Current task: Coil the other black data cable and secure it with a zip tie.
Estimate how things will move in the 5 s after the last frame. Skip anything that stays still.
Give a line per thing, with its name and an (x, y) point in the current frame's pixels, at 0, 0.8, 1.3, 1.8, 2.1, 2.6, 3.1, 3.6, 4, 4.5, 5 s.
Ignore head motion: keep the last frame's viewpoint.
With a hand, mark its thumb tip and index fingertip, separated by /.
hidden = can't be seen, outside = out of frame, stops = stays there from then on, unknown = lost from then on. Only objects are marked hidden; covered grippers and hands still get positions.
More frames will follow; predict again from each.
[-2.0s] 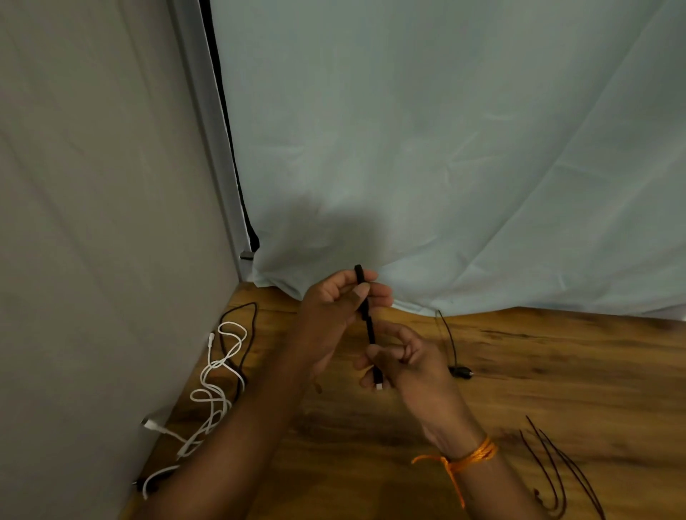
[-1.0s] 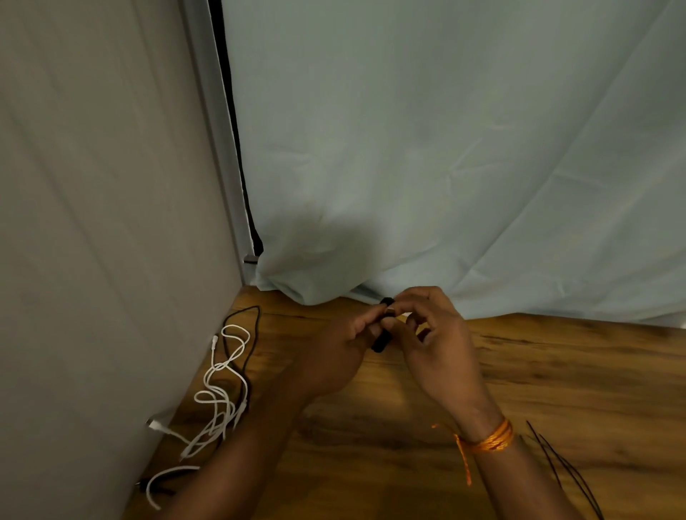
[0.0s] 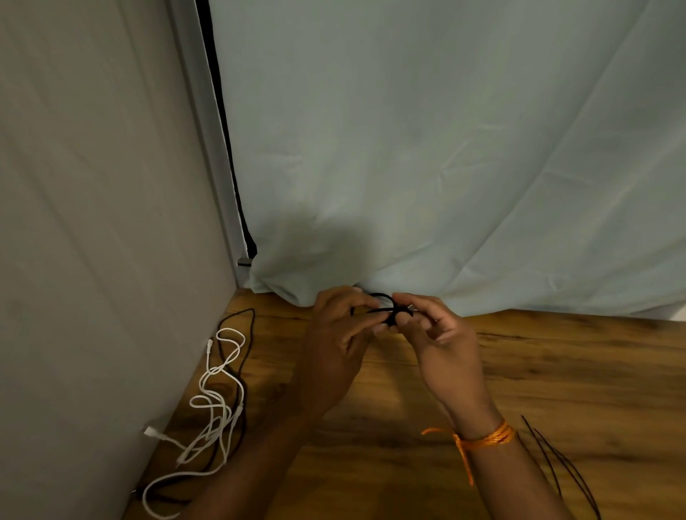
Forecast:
short black data cable: (386, 310) (389, 319) (393, 319) (423, 358) (448, 386) (449, 412) (432, 410) (437, 420) (437, 422) (443, 406) (448, 426)
black zip tie: (564, 460) (564, 460) (564, 460) (564, 460) (564, 460) (568, 464) (509, 440) (506, 435) (481, 443) (472, 437) (470, 436)
bunch of black zip ties: (553, 470) (553, 470) (553, 470) (553, 470) (553, 470) (552, 477) (505, 454) (503, 441) (505, 445) (517, 443) (517, 443)
left hand: (382, 321)/(388, 308) (398, 329)/(395, 302) (397, 315)/(399, 308) (427, 365)/(433, 350) (443, 392)/(450, 380) (449, 412)/(453, 401) (432, 412)/(437, 400) (436, 421)/(443, 409) (437, 424)/(441, 411) (444, 404)/(450, 396) (449, 426)/(450, 426)
right hand: (399, 317)/(395, 297) (406, 324)/(406, 301) (409, 326)/(408, 305) (438, 359)/(441, 347) (471, 391)/(468, 383) (584, 495)/(587, 495) (520, 441)/(511, 438) (501, 466)/(502, 465) (506, 477)/(500, 475) (484, 435)/(477, 436) (447, 406)/(442, 405)

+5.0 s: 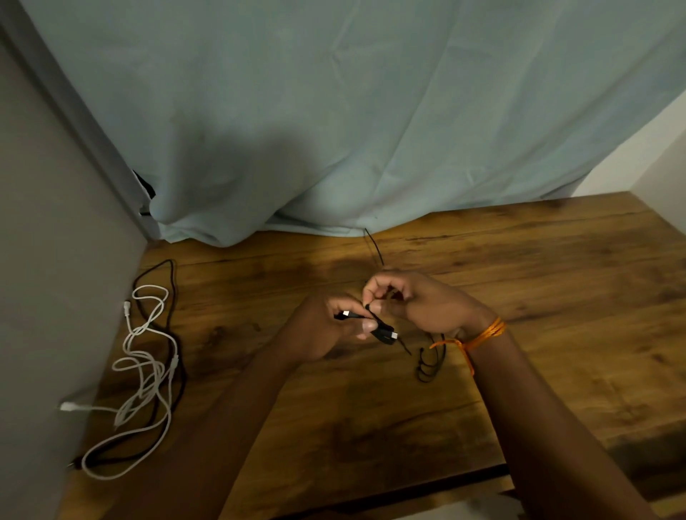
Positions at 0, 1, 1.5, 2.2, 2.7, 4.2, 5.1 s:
short black data cable: (372, 325) (335, 283) (315, 272) (309, 275) (309, 274) (335, 300) (332, 287)
black zip tie: (386, 328) (334, 272) (320, 289) (327, 272) (327, 269) (329, 276) (323, 241)
left hand: (373, 325)/(374, 325) (332, 281)/(335, 265) (314, 266)/(318, 256) (319, 267)/(325, 265) (322, 268)/(331, 262) (333, 290)/(341, 286) (332, 273)/(342, 273)
right hand: (369, 307)/(364, 307) (355, 287)/(348, 272) (333, 300)/(330, 291) (335, 272)/(331, 268) (333, 275)/(328, 292) (338, 250)/(336, 253) (331, 252)/(325, 257)

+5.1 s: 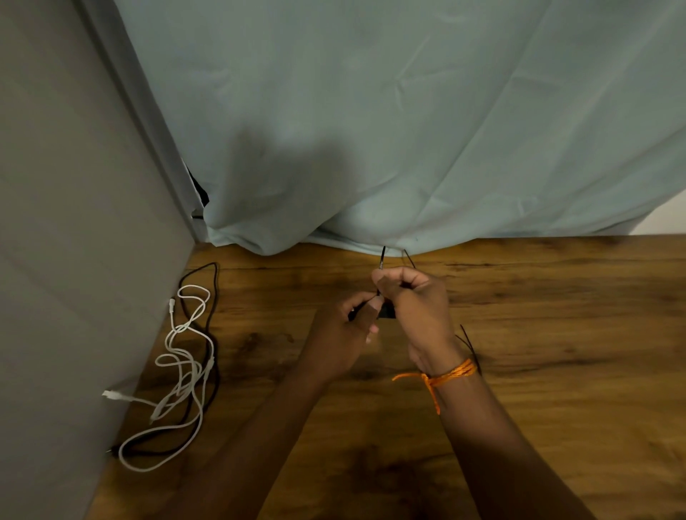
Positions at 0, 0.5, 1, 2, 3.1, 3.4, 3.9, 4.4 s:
short black data cable: (376, 310) (376, 307) (377, 321) (368, 317) (356, 329) (358, 336) (345, 323) (371, 312)
black zip tie: (381, 268) (377, 265) (376, 286) (372, 282) (359, 287) (357, 295) (347, 297) (369, 298)
left hand: (377, 296)/(386, 296) (373, 295)/(384, 298) (374, 308)/(383, 310) (351, 313)/(359, 306) (373, 339)/(371, 318) (373, 342)/(371, 325) (358, 330)/(361, 310) (358, 319)/(359, 307)
right hand: (379, 275)/(373, 280) (373, 268)/(370, 280) (374, 269)/(374, 281) (373, 283)/(365, 283) (357, 299)/(355, 301) (354, 305)/(355, 310) (362, 308)/(357, 311) (382, 316)/(379, 308)

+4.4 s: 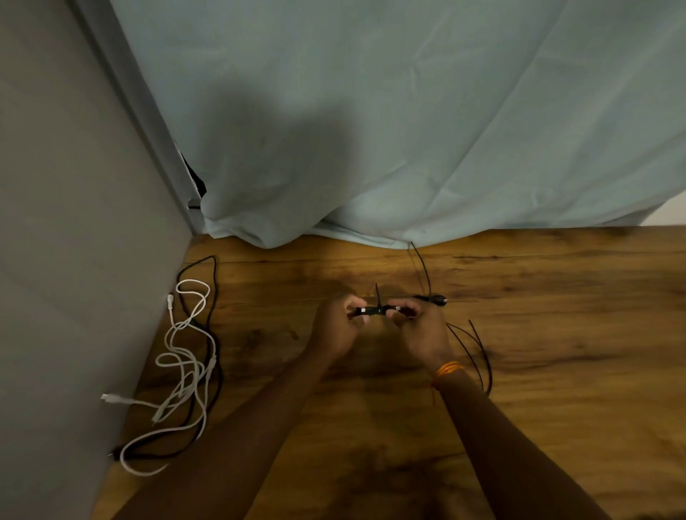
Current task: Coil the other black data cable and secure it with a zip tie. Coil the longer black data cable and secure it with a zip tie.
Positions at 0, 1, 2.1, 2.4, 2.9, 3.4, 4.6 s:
black zip tie: (378, 297) (379, 279) stops
long black data cable: (219, 354) (219, 354) (224, 295) (236, 277) (206, 275) (298, 285) (352, 240)
tangled white cables: (184, 366) (184, 366) (184, 366) (182, 365) (186, 348) (181, 360) (118, 401)
left hand: (366, 316)/(366, 304) (352, 327)/(350, 303) (237, 327)/(214, 300) (244, 293)/(227, 274) (204, 228)/(197, 208) (283, 290)/(276, 283) (308, 286)/(304, 310)
right hand: (390, 313)/(387, 305) (375, 326)/(373, 313) (312, 363)/(308, 356) (303, 353)/(297, 339) (275, 327)/(271, 321) (295, 290)/(284, 288) (365, 238)/(344, 239)

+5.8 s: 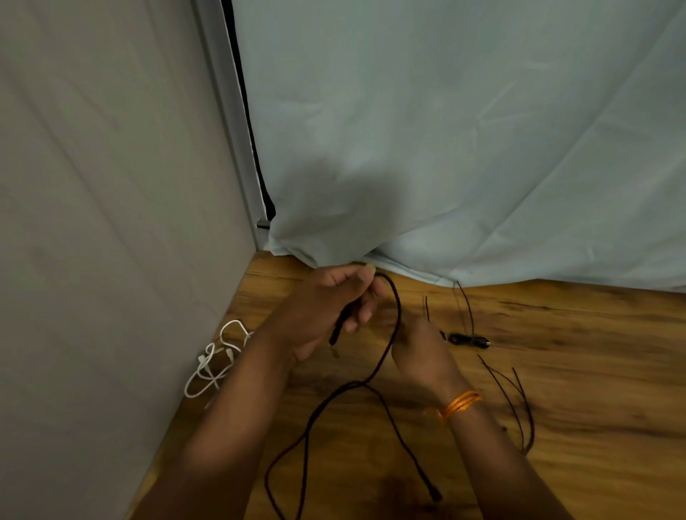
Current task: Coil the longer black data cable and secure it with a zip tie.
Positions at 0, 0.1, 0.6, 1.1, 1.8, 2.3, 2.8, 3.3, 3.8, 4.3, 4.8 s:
long black data cable: (370, 378) (373, 380) (381, 358) (367, 311) (409, 300) (382, 300) (374, 323) (402, 318) (390, 276) (414, 275) (395, 263)
left hand: (369, 267)/(385, 293) (373, 270)/(386, 296) (387, 263)/(408, 274) (372, 253)/(381, 259) (400, 307)/(399, 332) (365, 226)/(384, 237) (378, 256)/(380, 259) (393, 300)/(378, 312) (374, 270)/(373, 294) (394, 285)/(391, 301) (363, 263)/(364, 278)
right hand: (397, 336)/(376, 329) (401, 312)/(381, 298) (387, 309)/(376, 321) (366, 317)/(364, 332) (411, 292)/(392, 273) (374, 307)/(369, 329) (356, 327)/(365, 340) (407, 288)/(390, 292) (388, 303)/(398, 280) (395, 275)/(399, 298) (455, 267)/(437, 268)

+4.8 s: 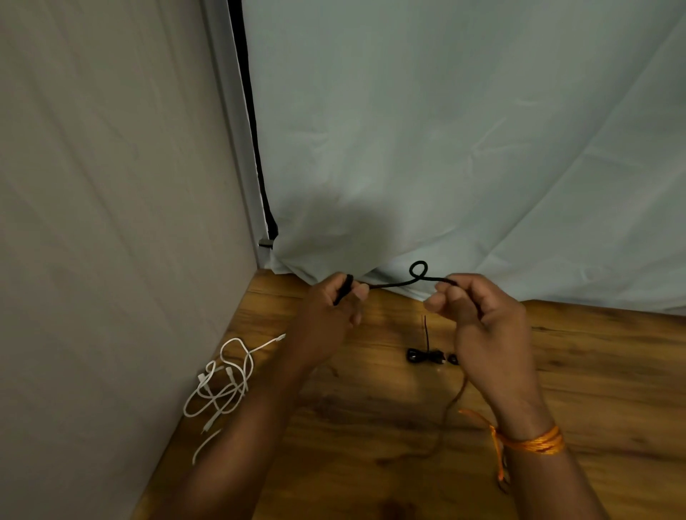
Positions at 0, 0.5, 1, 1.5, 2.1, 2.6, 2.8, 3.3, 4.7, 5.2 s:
long black data cable: (397, 284) (402, 297) (415, 307) (395, 277) (341, 264) (391, 299) (394, 288) (354, 270) (390, 303) (392, 317)
left hand: (365, 284)/(366, 298) (400, 308)/(394, 314) (400, 325)/(400, 339) (387, 279)/(405, 288) (338, 234)/(352, 237) (385, 284)/(403, 313) (390, 282)/(414, 304) (348, 241)/(363, 241) (368, 274)/(381, 305) (370, 288)/(398, 313)
right hand: (454, 289)/(436, 289) (456, 273)/(446, 272) (469, 252)/(451, 260) (424, 273)/(412, 288) (378, 327)/(370, 352) (426, 258)/(417, 274) (421, 259)/(409, 283) (387, 318)/(368, 329) (406, 292)/(384, 312) (408, 308)/(392, 322)

